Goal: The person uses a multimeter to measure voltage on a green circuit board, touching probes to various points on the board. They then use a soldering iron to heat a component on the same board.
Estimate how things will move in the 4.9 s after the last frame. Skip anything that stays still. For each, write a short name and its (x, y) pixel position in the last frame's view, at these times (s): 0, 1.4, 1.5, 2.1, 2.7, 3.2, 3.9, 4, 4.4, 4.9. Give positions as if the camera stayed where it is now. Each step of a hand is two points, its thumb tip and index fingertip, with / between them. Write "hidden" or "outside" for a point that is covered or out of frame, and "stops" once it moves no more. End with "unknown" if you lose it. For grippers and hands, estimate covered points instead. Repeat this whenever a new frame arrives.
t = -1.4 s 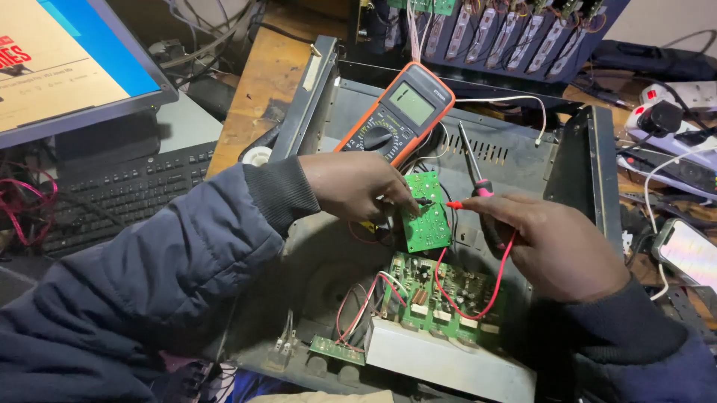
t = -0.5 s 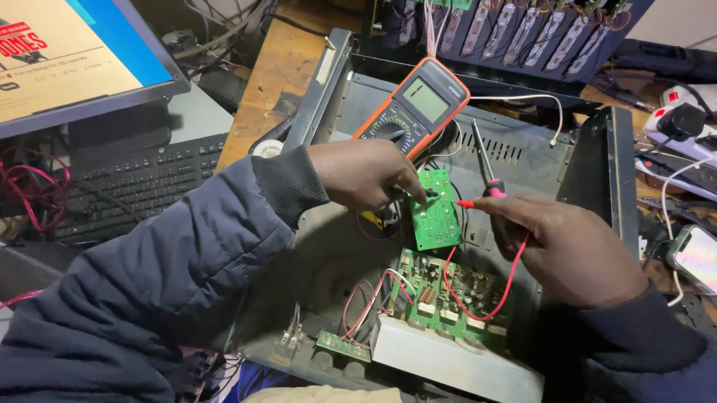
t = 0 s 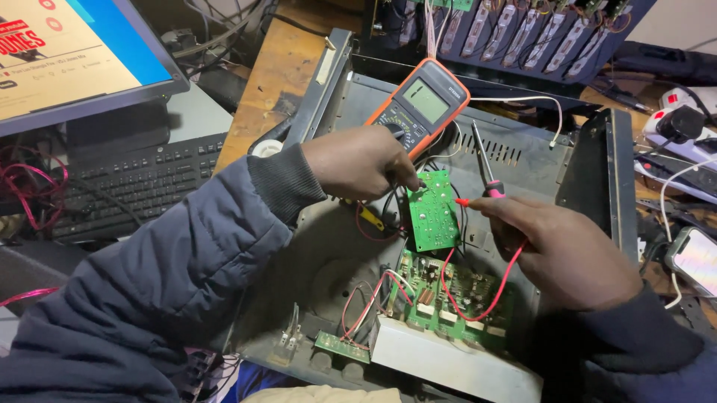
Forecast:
right hand: (535, 254)/(466, 204) (519, 245)/(453, 201) (512, 241)/(455, 201) (518, 244)/(452, 200) (510, 243)/(454, 201) (511, 242)/(451, 201) (511, 241)/(453, 201) (513, 243)/(453, 200) (516, 243)/(451, 198) (507, 240)/(454, 200)

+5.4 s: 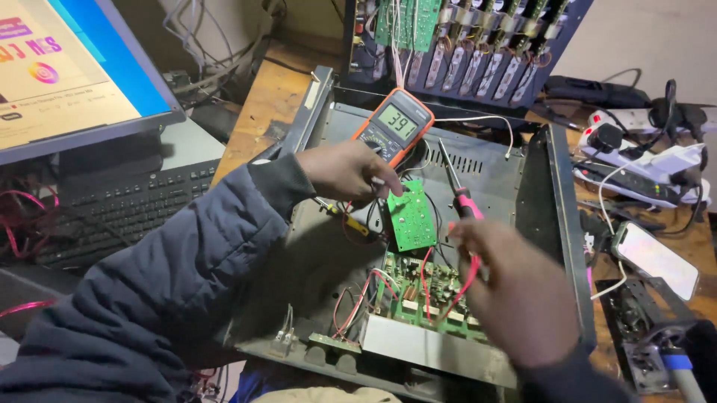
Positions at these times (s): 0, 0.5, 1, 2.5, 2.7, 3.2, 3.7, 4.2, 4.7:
red multimeter probe: (453, 229) (451, 253) (436, 242) (428, 237) stops
black multimeter probe: (401, 187) (415, 201) (410, 204) (405, 198) (405, 196) (402, 204) (409, 201) stops
left hand: (381, 191)/(398, 196) (406, 189)/(425, 211) (405, 204)/(418, 202) (396, 190)/(377, 186) (398, 189)/(377, 186) (398, 196)/(376, 189) (402, 194)/(377, 188) (402, 196)/(379, 197) (402, 196)/(380, 197)
right hand: (468, 261)/(456, 234) (457, 293)/(443, 264) (433, 291)/(427, 253) (430, 293)/(423, 247) (430, 293)/(422, 246) (428, 288)/(421, 247) stops

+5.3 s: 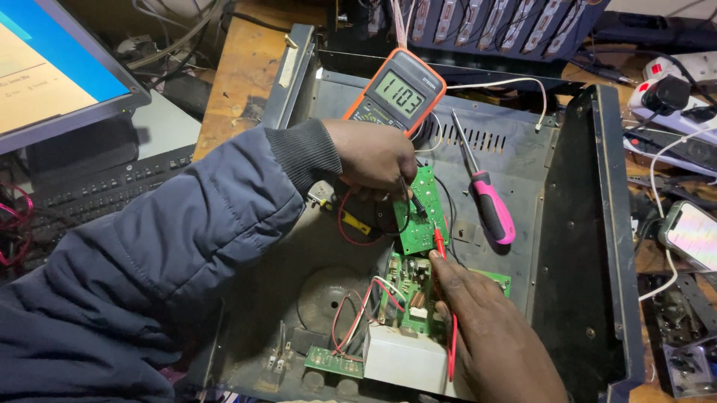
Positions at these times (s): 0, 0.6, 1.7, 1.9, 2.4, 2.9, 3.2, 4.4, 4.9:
red multimeter probe: (439, 242) (440, 242) (454, 264) (481, 279) (432, 282) (418, 273) (423, 272) (418, 253) (420, 247)
black multimeter probe: (417, 204) (418, 203) (405, 168) (386, 163) (394, 297) (387, 275) (380, 253) (389, 256) (392, 256)
left hand: (410, 198)/(381, 198) (410, 196)/(379, 195) (391, 173)/(423, 180) (379, 163)/(397, 173) (380, 346)/(404, 305) (347, 329)/(394, 292) (356, 307)/(386, 284) (377, 303)/(398, 270) (379, 301)/(401, 270)
right hand: (439, 308)/(432, 254) (442, 309)/(431, 253) (459, 306)/(451, 278) (501, 315)/(496, 307) (442, 325)/(433, 292) (448, 338)/(426, 277) (465, 342)/(428, 293) (452, 333)/(416, 276) (462, 327)/(432, 265)

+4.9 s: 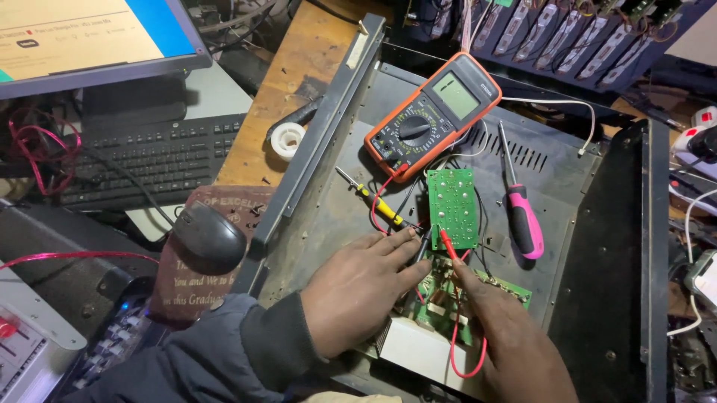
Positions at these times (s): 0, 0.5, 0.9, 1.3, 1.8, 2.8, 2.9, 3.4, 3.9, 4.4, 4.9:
right hand: (478, 329)/(458, 264) (473, 323)/(455, 260) (476, 322)/(459, 260) (475, 327)/(458, 261) (487, 328)/(464, 259) (482, 329)/(463, 262) (485, 333)/(460, 266) (488, 341)/(457, 268) (468, 339)/(458, 269) (482, 331)/(462, 265) (481, 331)/(460, 268)

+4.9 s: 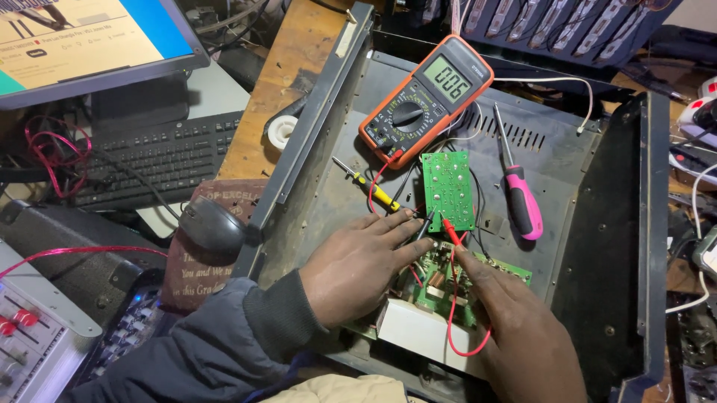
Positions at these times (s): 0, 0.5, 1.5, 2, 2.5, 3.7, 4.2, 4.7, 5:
red multimeter probe: (451, 232) (454, 232) (456, 232) (455, 231) (461, 235) stops
black multimeter probe: (426, 226) (426, 227) (428, 232) (430, 237) stops
left hand: (397, 269)/(431, 241) (395, 269)/(432, 241) (400, 279)/(436, 246) (400, 282)/(436, 253) (402, 288)/(435, 261) (398, 285)/(435, 257) (402, 284)/(434, 255) stops
right hand: (480, 307)/(457, 247) (486, 307)/(463, 242) (482, 306)/(464, 240) (483, 309)/(463, 242) (487, 298)/(472, 244) (496, 309)/(471, 246) (495, 309)/(479, 245) (490, 310)/(470, 246) (490, 311)/(468, 247)

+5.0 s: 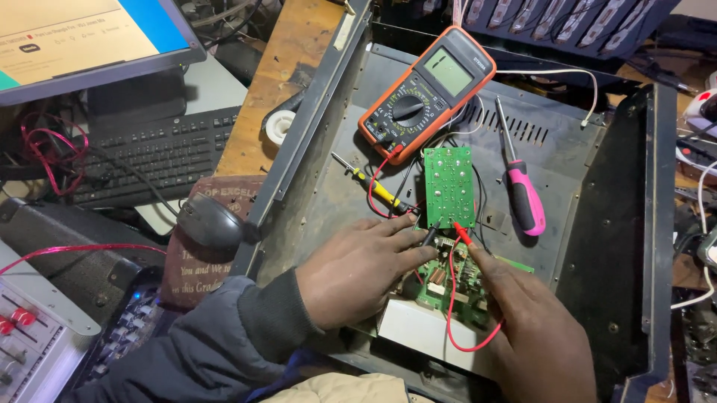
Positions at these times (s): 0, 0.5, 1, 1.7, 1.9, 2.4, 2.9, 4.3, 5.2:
red multimeter probe: (463, 235) (462, 234) (460, 234) (470, 258) (588, 298) (467, 134) (503, 122) (494, 141) (487, 143)
black multimeter probe: (430, 236) (430, 234) (430, 233) (404, 249) (400, 192) (438, 139) (425, 146) (452, 118) (452, 116)
small green circuit board: (449, 188) (449, 188) (449, 188) (449, 188) (449, 188) (448, 193) (464, 186) (457, 178) (457, 178)
left hand: (405, 280)/(436, 252) (401, 279)/(435, 249) (393, 278)/(435, 248) (391, 253)/(410, 247) (384, 225)/(401, 228) (435, 154)/(422, 154) (422, 156)/(428, 159) (441, 129)/(463, 129) (461, 140)/(466, 134)
right hand: (492, 309)/(469, 243) (489, 308)/(469, 247) (490, 317)/(464, 247) (490, 291)/(484, 269) (545, 327)/(560, 324) (445, 231)/(454, 139) (468, 215)/(499, 156) (502, 142)/(487, 141) (495, 141)/(482, 131)

